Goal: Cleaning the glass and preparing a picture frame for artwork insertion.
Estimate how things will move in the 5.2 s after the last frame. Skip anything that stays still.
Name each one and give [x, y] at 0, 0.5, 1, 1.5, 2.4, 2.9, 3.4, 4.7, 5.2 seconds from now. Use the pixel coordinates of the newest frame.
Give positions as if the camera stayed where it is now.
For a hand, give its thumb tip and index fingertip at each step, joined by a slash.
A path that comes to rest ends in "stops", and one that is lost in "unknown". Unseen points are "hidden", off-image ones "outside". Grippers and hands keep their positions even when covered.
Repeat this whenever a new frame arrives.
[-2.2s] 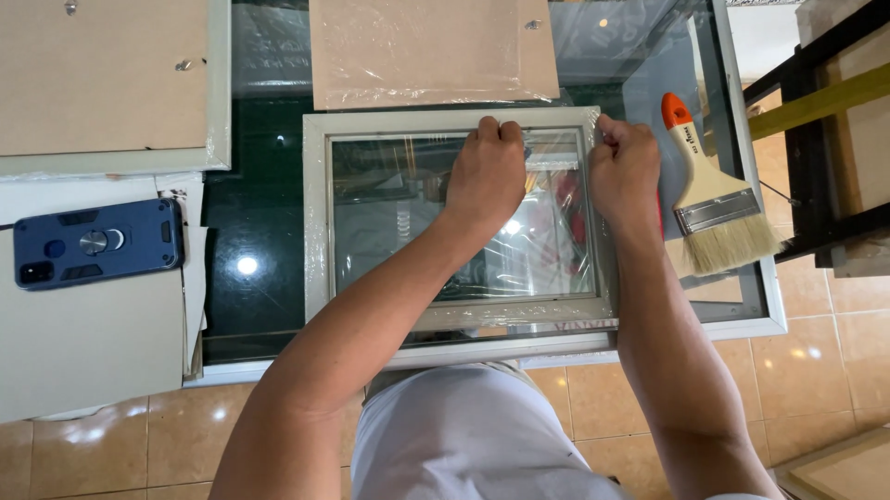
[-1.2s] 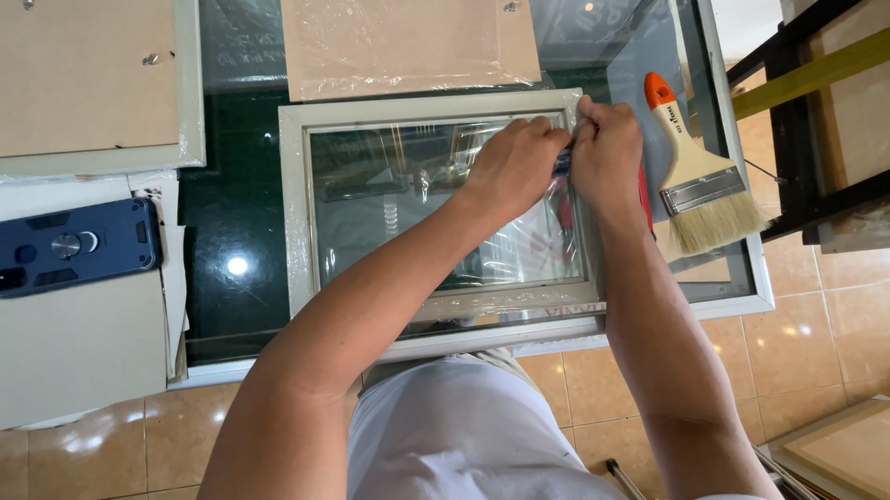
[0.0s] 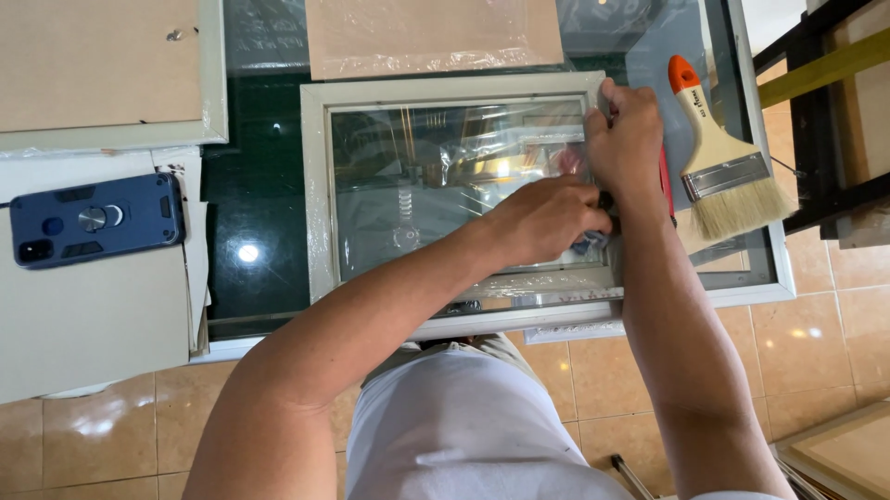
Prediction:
blue-grey striped cloth: [590, 239] [497, 260] [367, 247] [439, 264] [497, 277] [493, 228] [452, 191] [364, 244] [360, 127]
left hand: [572, 227]/[605, 230] [477, 256]/[515, 262] [355, 260]/[371, 230] [428, 293]/[392, 215] [436, 321]/[408, 252] [393, 319]/[306, 229] [390, 318]/[298, 230] [378, 318]/[292, 229] [317, 143]/[308, 98]
right hand: [594, 114]/[606, 87] [588, 116]/[597, 89] [587, 121]/[602, 86] [468, 293]/[450, 238] [498, 301]/[504, 258] [491, 237]/[503, 229] [444, 195]/[452, 182] [369, 261]/[363, 232] [364, 152]/[372, 117]

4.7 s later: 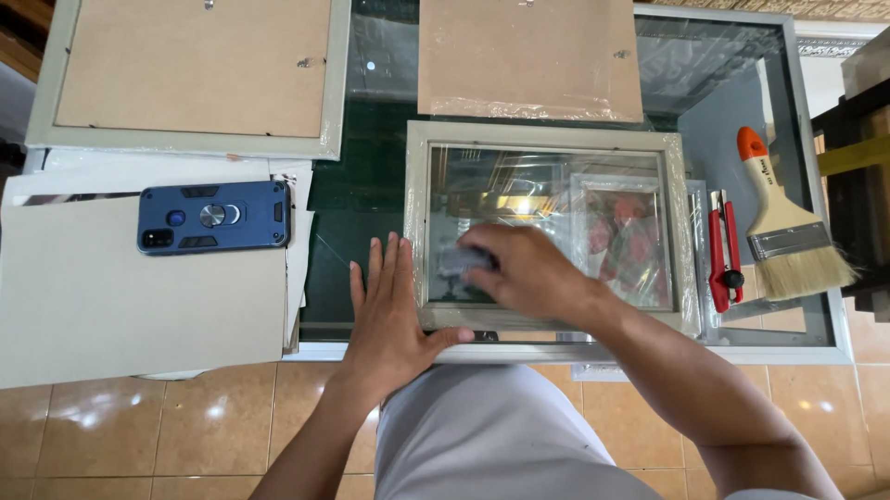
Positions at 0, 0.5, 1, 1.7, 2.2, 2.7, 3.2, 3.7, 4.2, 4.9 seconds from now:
blue-grey striped cloth: [466, 261] [463, 155] [646, 162] [512, 282] [651, 243] [437, 242] [576, 219] [607, 191] [434, 182] [486, 173]
left hand: [467, 332]/[396, 240] [421, 165]/[419, 124] [423, 165]/[414, 124] [418, 162]/[410, 121] [424, 161]/[417, 122] [422, 161]/[414, 120] [421, 158]/[409, 119] [420, 158]/[411, 118] stops
right hand: [469, 277]/[466, 250] [463, 177]/[477, 148] [645, 177]/[663, 157] [528, 288]/[511, 265] [651, 256]/[645, 229] [456, 255]/[441, 231] [581, 233]/[577, 210] [600, 210]/[598, 183] [453, 201]/[447, 177] [495, 189]/[493, 162]

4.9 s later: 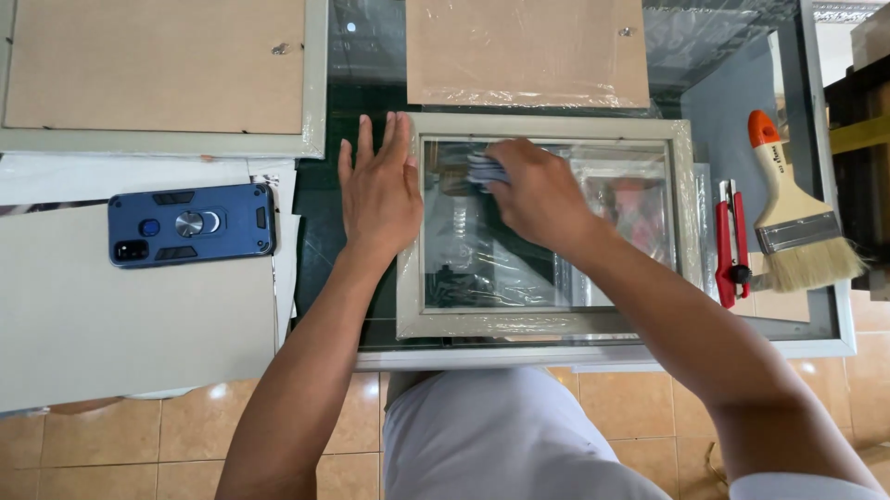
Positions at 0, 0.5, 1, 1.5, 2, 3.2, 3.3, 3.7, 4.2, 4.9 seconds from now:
blue-grey striped cloth: [485, 169] [433, 279] [426, 156] [652, 155] [668, 296] [437, 229] [464, 229] [663, 214] [512, 195] [427, 165]
right hand: [494, 186]/[493, 157] [447, 293]/[435, 264] [452, 160]/[427, 136] [663, 169]/[652, 140] [680, 307]/[661, 278] [469, 237]/[448, 217] [482, 238]/[461, 211] [670, 229]/[660, 202] [531, 208]/[514, 178] [450, 173]/[433, 152]

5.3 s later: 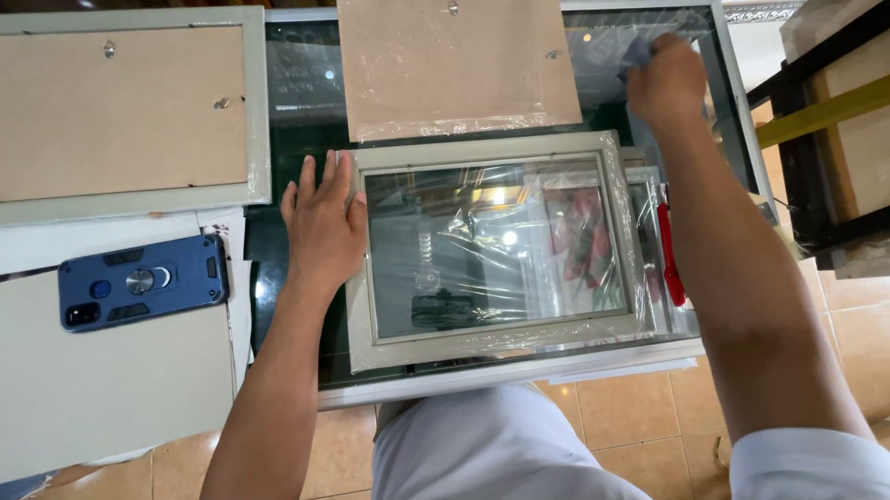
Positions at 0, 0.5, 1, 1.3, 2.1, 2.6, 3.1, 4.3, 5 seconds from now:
wide paintbrush with orange-tipped handle: [712, 192] [712, 192] [732, 192] [762, 177] [549, 162] [452, 288] [702, 232] [546, 163] [455, 204]
left hand: [359, 195]/[345, 154] [354, 197]/[318, 154] [375, 260]/[340, 205] [412, 317]/[346, 237] [395, 306]/[348, 239] [423, 379]/[344, 256] [431, 364]/[346, 261] stops
right hand: [630, 70]/[654, 51] [662, 181]/[678, 148] [696, 203]/[741, 166] [730, 180]/[779, 175] [546, 163]/[543, 138] [431, 295]/[429, 248] [698, 238]/[705, 211] [541, 186]/[535, 158] [477, 219]/[462, 188]

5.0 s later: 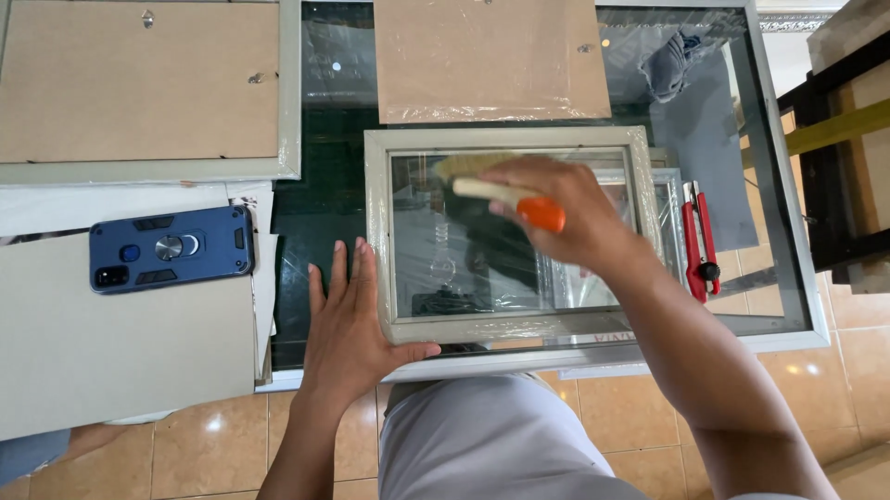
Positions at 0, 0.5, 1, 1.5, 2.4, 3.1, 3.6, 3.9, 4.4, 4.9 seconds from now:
wide paintbrush with orange-tipped handle: [484, 189] [447, 200] [440, 361] [456, 185] [542, 256] [624, 176] [576, 264] [551, 149] [508, 198] [447, 276]
left hand: [443, 355]/[361, 245] [443, 357]/[362, 246] [410, 329]/[347, 243] [439, 358]/[360, 245] [441, 349]/[365, 242] [439, 356]/[365, 244] stops
right hand: [498, 210]/[486, 178] [463, 222]/[442, 188] [469, 366]/[432, 351] [438, 188]/[436, 158] [524, 263]/[518, 227] [640, 187]/[629, 174] [581, 276]/[572, 264] [560, 161]/[560, 136] [509, 209]/[506, 191] [462, 288]/[436, 282]

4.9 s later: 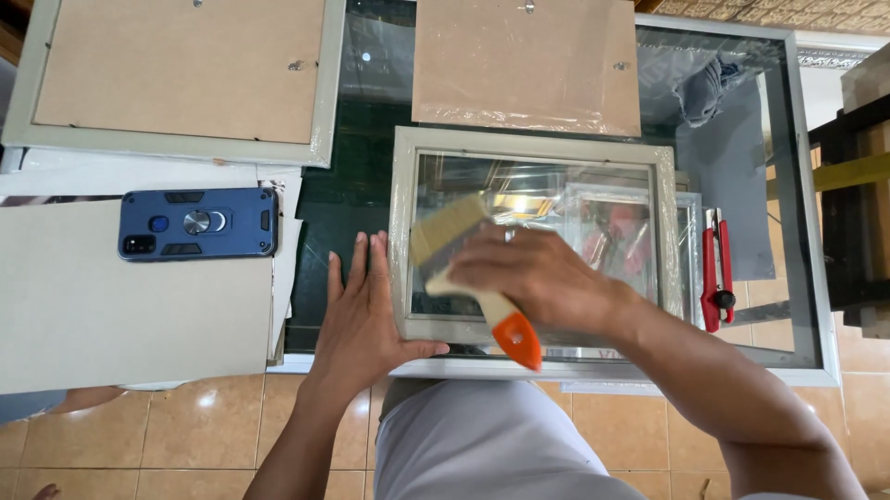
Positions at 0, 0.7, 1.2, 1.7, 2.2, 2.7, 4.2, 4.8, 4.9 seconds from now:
wide paintbrush with orange-tipped handle: [466, 275] [497, 180] [760, 177] [587, 273] [541, 192] [714, 162] [470, 257] [487, 265] [496, 267]
left hand: [451, 360]/[372, 235] [454, 363]/[387, 242] [450, 351]/[386, 244] [448, 351]/[385, 246] [452, 351]/[388, 245] [453, 350]/[388, 244] [452, 351]/[371, 244] [455, 353]/[382, 246] [454, 353]/[385, 246]
right hand: [480, 289]/[456, 280] [484, 185]/[492, 153] [730, 184]/[741, 152] [574, 277]/[572, 246] [523, 203]/[532, 165] [704, 176]/[712, 139] [472, 262]/[443, 269] [484, 268]/[483, 239] [485, 273]/[482, 245]

